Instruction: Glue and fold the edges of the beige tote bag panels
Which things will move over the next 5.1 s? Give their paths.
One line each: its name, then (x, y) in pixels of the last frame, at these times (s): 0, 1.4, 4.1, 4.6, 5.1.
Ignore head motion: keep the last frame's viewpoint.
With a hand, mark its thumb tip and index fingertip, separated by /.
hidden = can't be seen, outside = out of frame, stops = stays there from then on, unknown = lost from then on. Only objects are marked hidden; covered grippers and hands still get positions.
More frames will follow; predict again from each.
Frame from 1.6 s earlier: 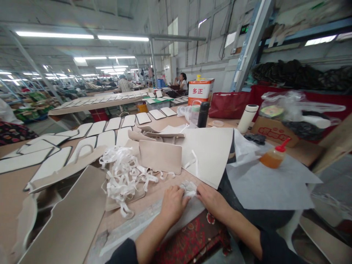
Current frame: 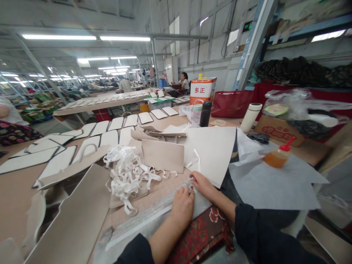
red floral fabric panel with white backing: (184, 231) (156, 254) hidden outside (154, 263)
left hand: (192, 198)/(194, 191) (114, 260)/(115, 258) unknown
right hand: (195, 182)/(190, 180) (192, 203)/(185, 206) unknown

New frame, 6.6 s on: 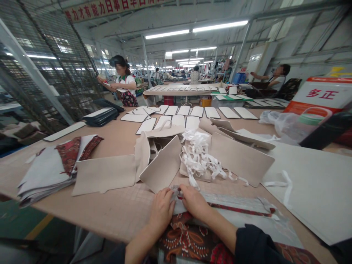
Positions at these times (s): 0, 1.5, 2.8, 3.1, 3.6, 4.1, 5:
red floral fabric panel with white backing: (220, 231) (217, 232) (222, 226) (230, 231) (235, 234) (234, 234) (247, 232)
left hand: (172, 200)/(175, 193) (174, 201)/(177, 201) (179, 193)/(183, 189) (213, 219)/(208, 201) (205, 202)/(205, 200) (212, 257)/(209, 256) (234, 211)/(235, 209)
right hand: (187, 196)/(179, 191) (176, 191)/(177, 195) (210, 207)/(214, 199) (227, 217)/(226, 204) (241, 216)/(233, 206) (271, 244)/(261, 241) (244, 177)/(236, 175)

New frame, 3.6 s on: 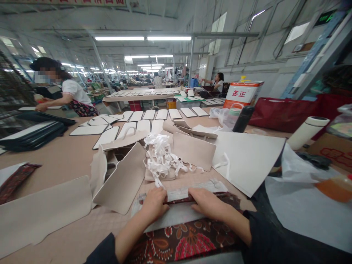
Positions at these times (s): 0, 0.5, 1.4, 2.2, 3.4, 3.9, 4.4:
red floral fabric panel with white backing: (184, 226) (185, 226) (194, 219) (184, 224) stops
white tape strip: hidden hidden hidden hidden (179, 158) (180, 168) (177, 171)
left hand: (166, 205)/(166, 202) (175, 257)/(173, 258) (192, 202)/(193, 200) (166, 165)/(168, 165) (171, 187)/(171, 187) (184, 174)/(183, 177) (180, 166)/(182, 172)
right hand: (195, 205)/(190, 198) (214, 220)/(208, 220) (196, 169)/(191, 169) (211, 184)/(206, 182) (184, 150)/(185, 146) (180, 157)/(179, 153) (178, 163)/(177, 159)

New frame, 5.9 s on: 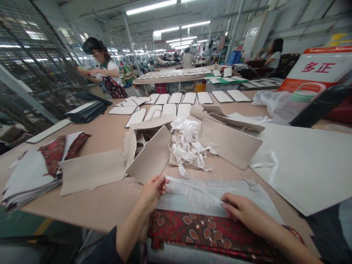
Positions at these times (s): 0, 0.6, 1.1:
white tape strip: (195, 188) (213, 193) (213, 188)
left hand: (167, 175)/(167, 178) (204, 206)/(204, 215) (170, 183)/(166, 188)
right hand: (223, 203)/(224, 209) (237, 184)/(235, 179) (237, 189)/(236, 186)

